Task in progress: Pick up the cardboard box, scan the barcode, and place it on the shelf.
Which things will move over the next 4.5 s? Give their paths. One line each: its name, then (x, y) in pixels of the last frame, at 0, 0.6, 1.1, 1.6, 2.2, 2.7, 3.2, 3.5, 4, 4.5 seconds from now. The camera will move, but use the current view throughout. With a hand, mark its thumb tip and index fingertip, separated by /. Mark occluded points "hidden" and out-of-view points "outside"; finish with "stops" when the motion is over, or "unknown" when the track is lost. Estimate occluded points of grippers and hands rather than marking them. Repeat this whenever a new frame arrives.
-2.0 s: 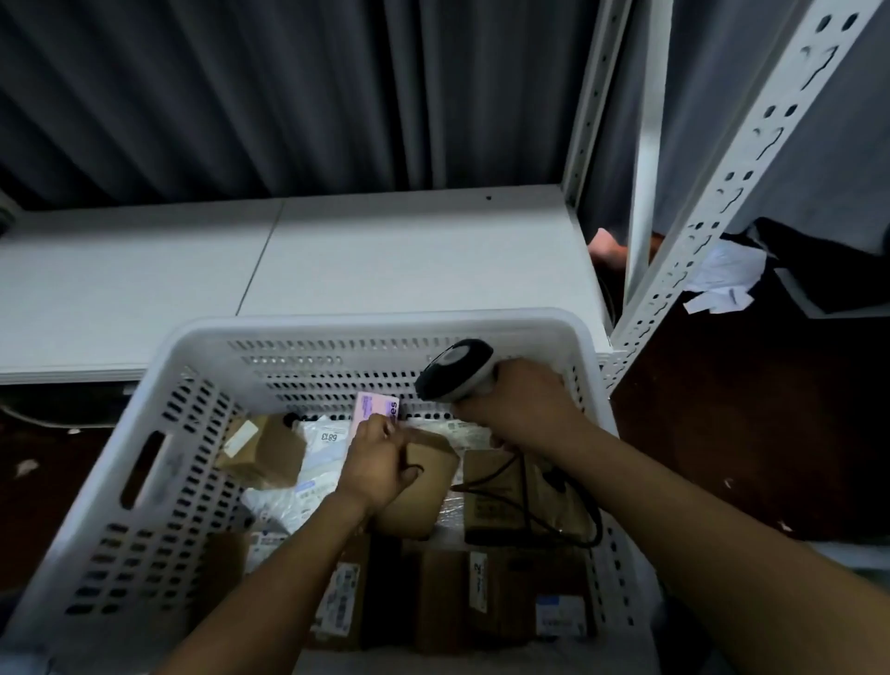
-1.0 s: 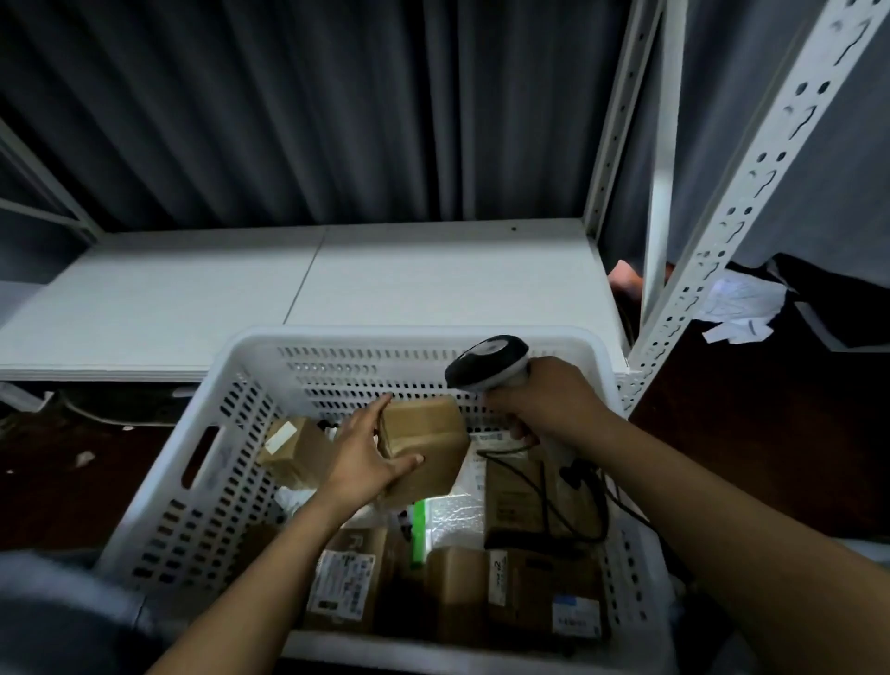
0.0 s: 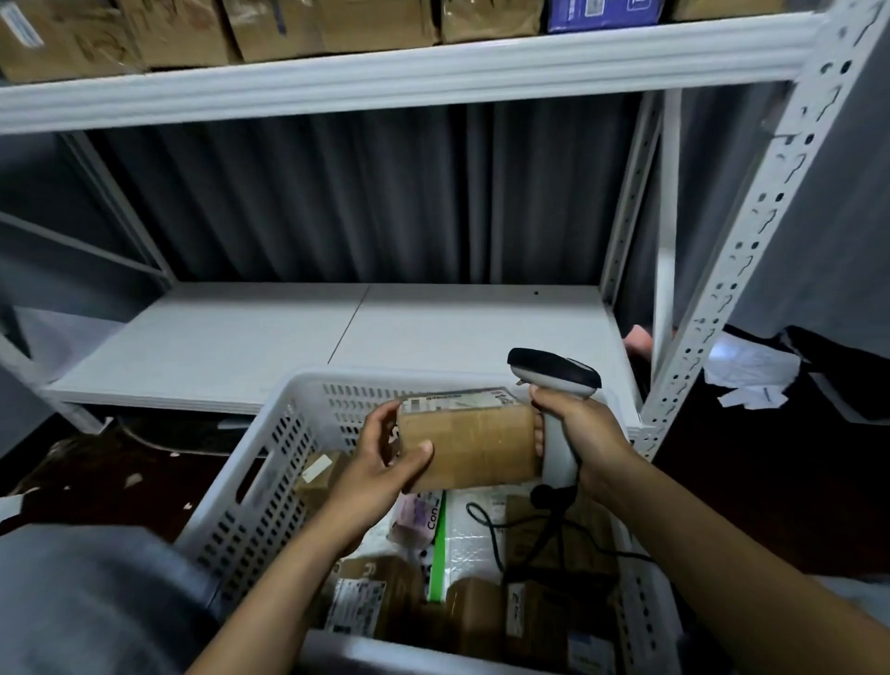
black and gray barcode scanner: (555, 381) (517, 393) (501, 392) (503, 389) (478, 359) (131, 142) outside outside outside outside
small cardboard box with handwritten label: (469, 438) (442, 435) (379, 433) (395, 429) (370, 388) (73, 273) outside outside outside (15, 13)
left hand: (429, 443)/(408, 401) (418, 453)/(392, 413) (377, 467)/(329, 414) (395, 462)/(340, 402) (325, 394)/(289, 368) (31, 335)/outside outside outside outside (48, 55)/outside
right hand: (529, 391)/(529, 409) (491, 410)/(491, 411) (490, 416)/(500, 433) (493, 413)/(504, 432) (448, 389)/(456, 373) (120, 196)/(97, 167) outside/(34, 32) outside (78, 1)/(94, 1) (106, 10)/(129, 12)

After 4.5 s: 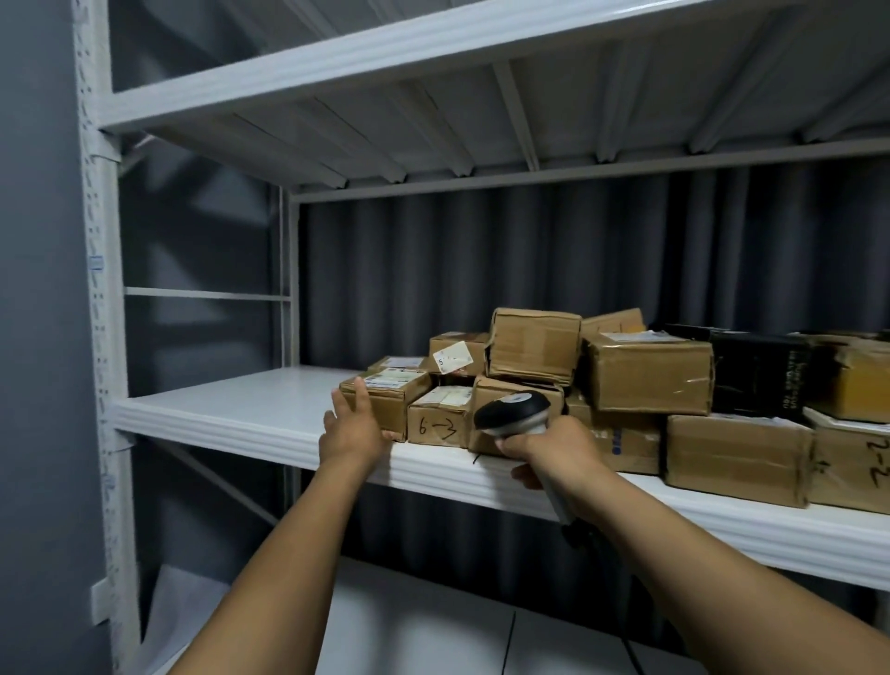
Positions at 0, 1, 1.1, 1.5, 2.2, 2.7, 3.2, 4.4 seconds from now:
black and gray barcode scanner: (515, 416) outside outside outside outside outside outside outside
left hand: (390, 428)/(355, 375) outside outside outside outside outside outside outside
right hand: (496, 441)/(508, 439) outside outside outside outside outside outside outside

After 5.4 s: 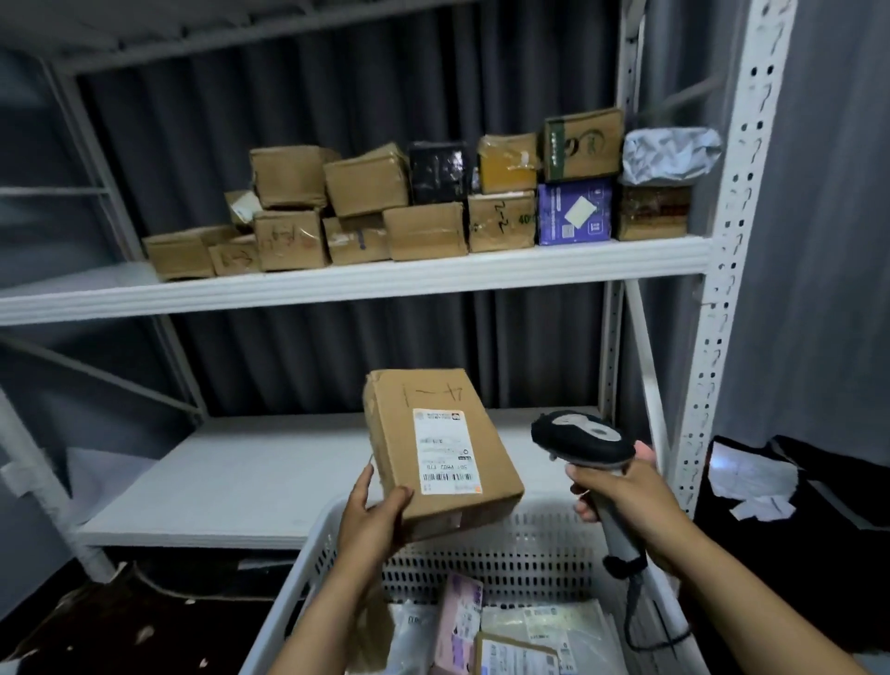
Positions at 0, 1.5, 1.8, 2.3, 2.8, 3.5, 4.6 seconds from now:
black and gray barcode scanner: (584, 444) outside (667, 32) (678, 38) (676, 48) (657, 92) (571, 535)
large flat cardboard box marked 4-1: (441, 451) (529, 45) (553, 70) (593, 88) (601, 93) (599, 71) hidden
left hand: (409, 490)/(376, 460) (485, 21)/(489, 47) (505, 51)/(517, 67) (538, 66)/(550, 86) (578, 104)/(563, 80) (554, 132)/(545, 100) (497, 603)/(494, 562)
right hand: (565, 471)/(569, 471) (643, 30)/(651, 46) (641, 59)/(649, 75) (658, 65)/(667, 74) (654, 78)/(661, 85) (640, 127)/(644, 133) (580, 565)/(583, 562)

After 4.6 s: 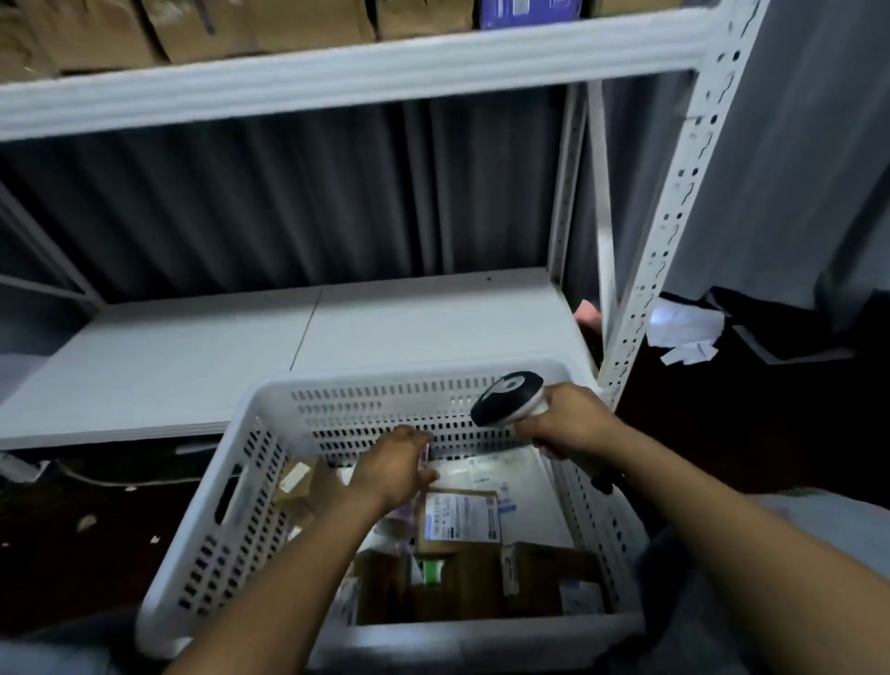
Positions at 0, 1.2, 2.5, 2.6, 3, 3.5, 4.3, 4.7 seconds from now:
black and gray barcode scanner: (510, 401) (488, 376) (486, 366) (479, 368) (474, 370) (476, 366) (337, 256) outside
small cardboard box with white and blue label: (460, 520) (451, 454) (394, 403) (383, 413) (370, 429) (389, 425) (160, 326) outside
left hand: (434, 469)/(432, 430) (434, 511)/(391, 424) (405, 422)/(326, 384) (393, 430)/(316, 389) (377, 443)/(305, 401) (389, 439)/(319, 394) (155, 315)/(146, 339) outside
right hand: (518, 430)/(522, 427) (478, 402)/(482, 404) (473, 391)/(474, 394) (470, 396)/(475, 405) (469, 397)/(477, 415) (474, 394)/(482, 410) (301, 287)/(303, 293) outside

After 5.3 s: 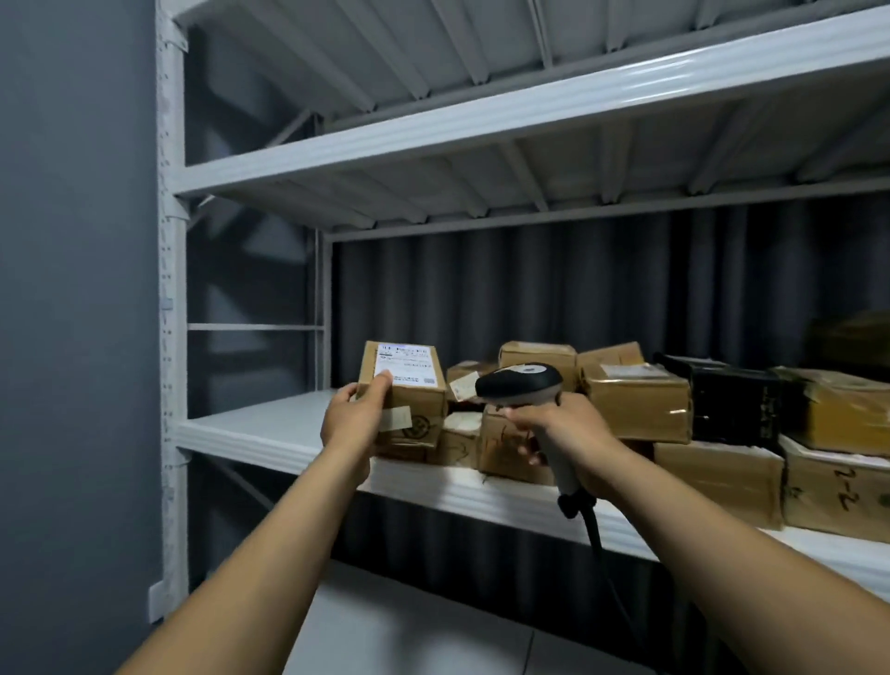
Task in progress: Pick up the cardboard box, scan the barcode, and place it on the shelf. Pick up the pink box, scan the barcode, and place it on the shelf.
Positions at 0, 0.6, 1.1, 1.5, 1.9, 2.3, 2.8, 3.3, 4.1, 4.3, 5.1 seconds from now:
black and gray barcode scanner: (521, 388) (495, 360) (492, 361) (493, 362) (495, 361) (528, 353) (536, 359) (583, 376) outside outside outside
small cardboard box with white and blue label: (403, 392) (410, 381) (416, 377) (416, 372) (413, 373) (426, 375) (425, 374) (432, 375) (436, 406) stops
left hand: (386, 368)/(375, 382) (406, 356)/(365, 335) (417, 381)/(398, 353) (449, 374)/(414, 354) (451, 372)/(405, 350) (438, 375)/(416, 351) (432, 386)/(418, 351) (429, 395)/(420, 363) outside outside outside
right hand: (504, 412)/(508, 419) (483, 380)/(490, 386) (481, 380)/(488, 383) (481, 382)/(489, 385) (480, 381)/(489, 383) (514, 372)/(522, 373) (522, 377)/(526, 383) (570, 401)/(575, 405) outside outside outside

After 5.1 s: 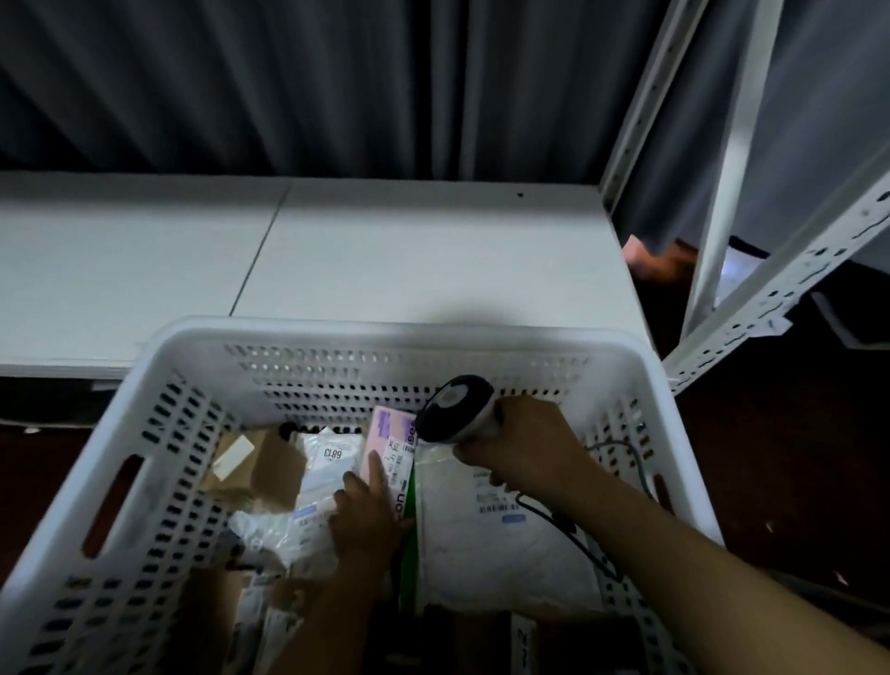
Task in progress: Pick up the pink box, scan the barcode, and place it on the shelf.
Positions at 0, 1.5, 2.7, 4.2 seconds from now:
black and gray barcode scanner: (459, 411) (580, 543) (518, 519) hidden
pink box: (389, 459) (277, 624) (176, 531) hidden
left hand: (417, 515)/(366, 451) outside/(289, 564) (172, 599)/(77, 497) unknown
right hand: (457, 440)/(478, 443) (497, 635)/(434, 530) (498, 585)/(529, 644) unknown

